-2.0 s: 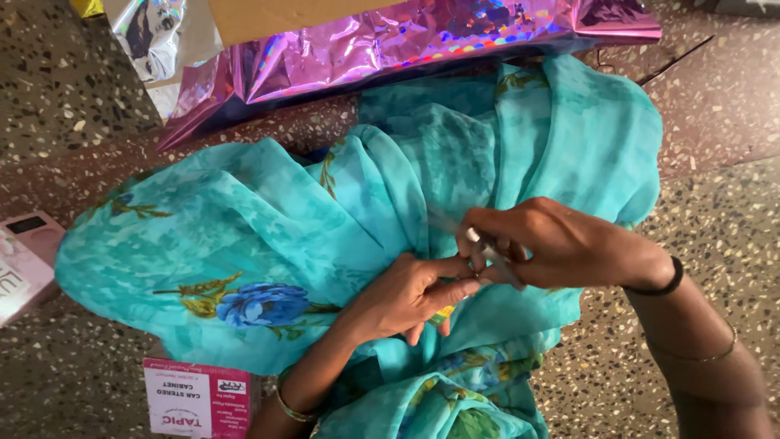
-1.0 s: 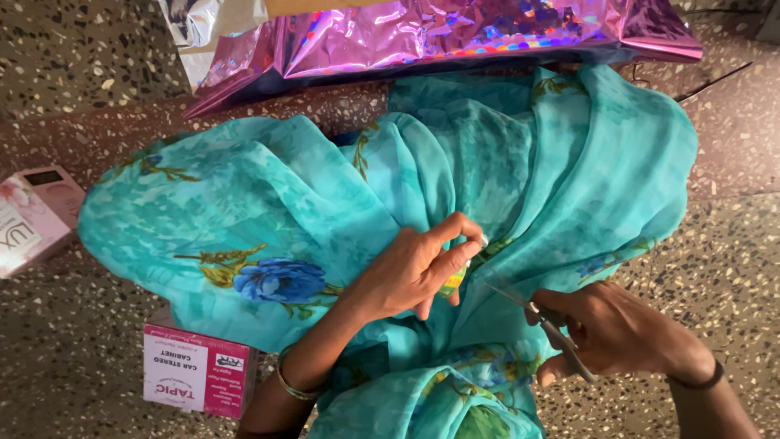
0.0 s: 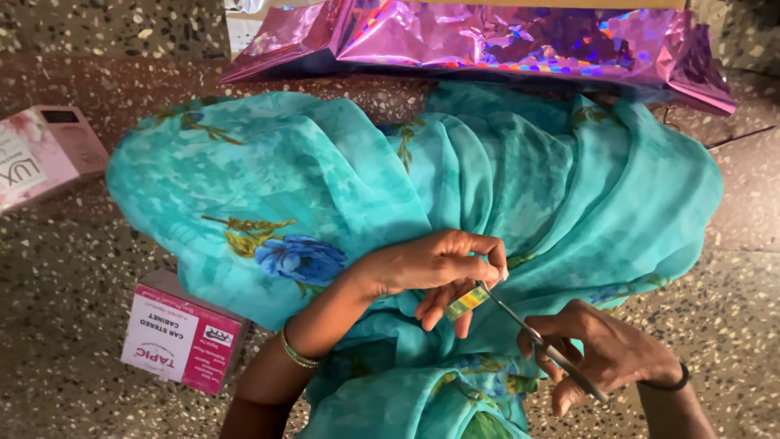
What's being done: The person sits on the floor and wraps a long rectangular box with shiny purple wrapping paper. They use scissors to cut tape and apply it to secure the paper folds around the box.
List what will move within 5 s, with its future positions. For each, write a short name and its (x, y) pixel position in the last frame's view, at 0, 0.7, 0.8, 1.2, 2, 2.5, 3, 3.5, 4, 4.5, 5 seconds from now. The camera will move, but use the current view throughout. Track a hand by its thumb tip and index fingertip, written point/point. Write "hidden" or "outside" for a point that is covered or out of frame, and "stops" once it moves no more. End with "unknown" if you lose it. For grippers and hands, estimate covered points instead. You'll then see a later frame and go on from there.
grey-handled scissors: (540, 340) (532, 337) (532, 337) (528, 332) (592, 271) (561, 252) (561, 259) stops
small roll of clear tape: (467, 301) (464, 300) (464, 300) (465, 298) (477, 292) (498, 298) (507, 304) (503, 316) (449, 293) hidden hidden
small strip of clear tape: hidden hidden hidden hidden (509, 261) (535, 267) (542, 277) (568, 296) (674, 234) (747, 192) outside
left hand: (491, 274)/(495, 284) (490, 273)/(492, 280) (488, 273)/(489, 279) (490, 272)/(488, 279) (496, 262)/(498, 267) (524, 274)/(513, 271) (542, 282)/(522, 279) (528, 307)/(513, 295) (462, 280)/(456, 274) (385, 245)/(396, 245) (385, 245)/(391, 244)
right hand: (556, 417)/(528, 358) (539, 413)/(533, 367) (543, 414)/(534, 365) (539, 409)/(534, 362) (560, 308)/(581, 282) (589, 291)/(586, 260) (556, 293)/(536, 280) (573, 302)/(560, 298) outside outside outside

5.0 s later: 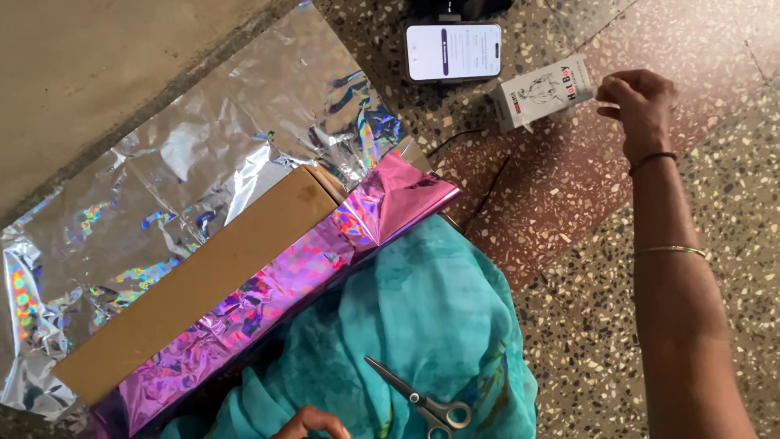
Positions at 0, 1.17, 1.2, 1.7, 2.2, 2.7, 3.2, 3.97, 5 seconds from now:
small roll of clear tape: hidden (341, 437) (341, 438) (316, 428) outside outside (505, 363) (557, 243) hidden
shiny purple wrapping paper: (244, 287) (244, 287) (244, 287) (244, 287) (244, 287) (244, 287) (244, 287) (244, 287) (307, 156)
left hand: (326, 438)/(335, 428) outside/(337, 421) outside/(337, 420) (292, 425)/(319, 385) outside/(269, 438) outside outside/(368, 424) outside (7, 264)/(2, 275)
right hand: (611, 81)/(610, 80) (611, 113)/(617, 96) (614, 115)/(620, 97) (481, 311)/(471, 284) outside/(315, 435) outside/(368, 417) (531, 381)/(521, 360) (543, 242)/(555, 247) (435, 188)/(441, 185)

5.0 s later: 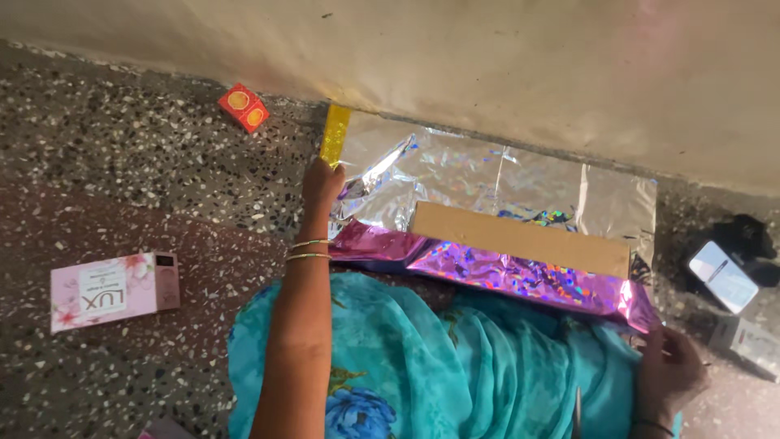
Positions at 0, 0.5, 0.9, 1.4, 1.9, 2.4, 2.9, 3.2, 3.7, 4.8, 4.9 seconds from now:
shiny purple wrapping paper: (500, 259) (495, 264) (492, 260) (488, 263) (486, 267) (484, 252) (477, 250) (474, 248) (465, 253) (476, 239) (474, 236)
left hand: (342, 165)/(326, 167) (354, 155)/(344, 163) (378, 158)/(361, 148) (380, 151)/(372, 146) (388, 133)/(380, 130) (393, 154)/(391, 151) (372, 163)/(370, 156) (368, 161)/(366, 155) (344, 174)/(342, 167) (311, 187)/(308, 179) (311, 192)/(308, 184)
right hand: (656, 329)/(657, 332) (657, 334)/(657, 334) (657, 338)/(659, 335) (662, 303)/(661, 297) (595, 231)/(592, 230) (529, 189)/(533, 179) (545, 187)/(541, 170) (606, 205)/(599, 189) (603, 200)/(602, 193) (628, 264)/(629, 260) (627, 266)/(629, 261)

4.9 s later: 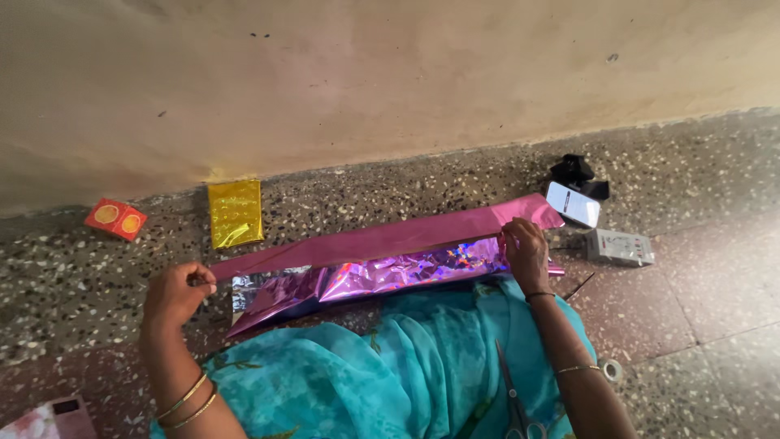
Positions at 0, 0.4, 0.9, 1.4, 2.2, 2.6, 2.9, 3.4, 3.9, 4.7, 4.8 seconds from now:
left hand: (214, 288)/(208, 281) (212, 291)/(209, 286) (253, 273)/(232, 249) (503, 301)/(487, 260) (496, 286)/(485, 244) (495, 286)/(484, 246) (493, 284)/(484, 246) (484, 276)/(480, 250) (494, 267)/(493, 231) (489, 274)/(485, 241) (489, 274)/(486, 241)
right hand: (507, 233)/(506, 229) (507, 234)/(507, 230) (508, 234)/(507, 231) (505, 235)/(504, 229) (501, 242)/(499, 235) (501, 244)/(498, 233) (500, 248)/(490, 232) (501, 257)/(494, 240) (498, 264)/(495, 242) (576, 291)/(576, 282) (592, 304)/(591, 297)

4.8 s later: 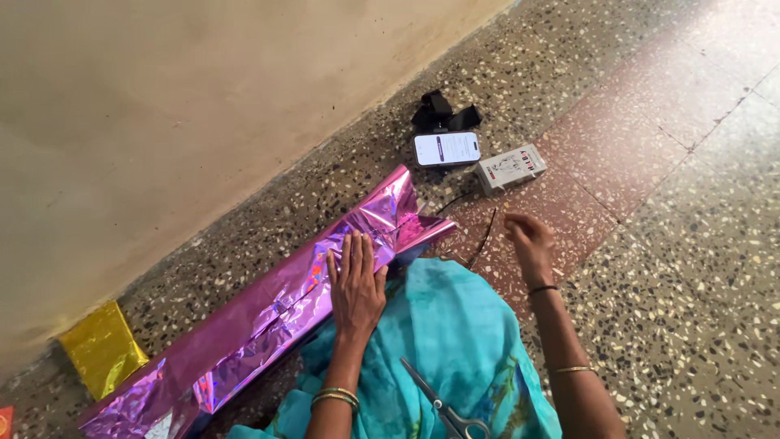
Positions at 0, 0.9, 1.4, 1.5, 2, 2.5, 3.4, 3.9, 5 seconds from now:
shiny purple wrapping paper: (278, 311) (285, 307) (282, 308) (290, 302) (307, 281) (305, 286) (280, 311) (279, 311) (278, 322)
left hand: (385, 266)/(364, 234) (385, 264)/(365, 235) (387, 264)/(366, 234) (389, 265)/(367, 235) (389, 264)/(368, 234) (390, 265)/(370, 235) (389, 272)/(364, 238) (387, 272)/(362, 240) (379, 248)/(365, 239)
right hand: (510, 224)/(507, 216) (400, 207)/(387, 215) (405, 214)/(403, 209) (445, 202)/(443, 195) (510, 206)/(502, 208) (513, 196)/(506, 198) (406, 271)/(421, 264) (424, 232)/(425, 229) (376, 212)/(367, 238)

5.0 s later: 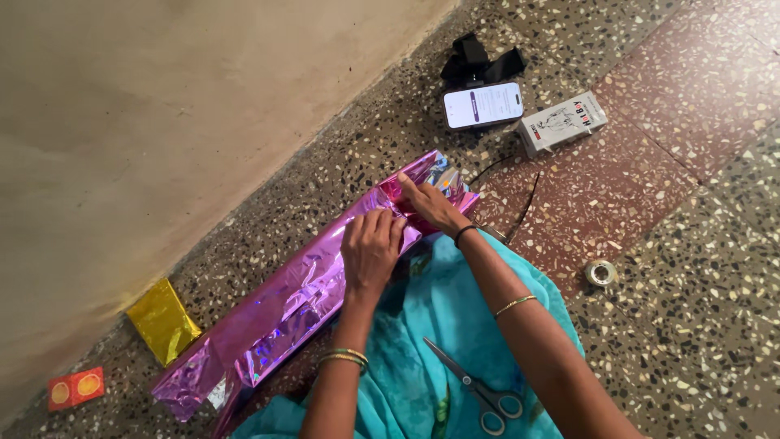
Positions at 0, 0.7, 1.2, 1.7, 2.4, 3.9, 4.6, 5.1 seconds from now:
left hand: (403, 220)/(389, 209) (401, 222)/(395, 207) (402, 219)/(398, 203) (400, 222)/(394, 210) (413, 230)/(400, 216) (409, 230)/(395, 224) stops
right hand: (403, 176)/(399, 202) (400, 181)/(397, 209) (430, 170)/(411, 147) (422, 206)/(413, 201) (418, 234)/(409, 228) (465, 218)/(464, 213) (437, 220)/(439, 220) (441, 224)/(449, 201)

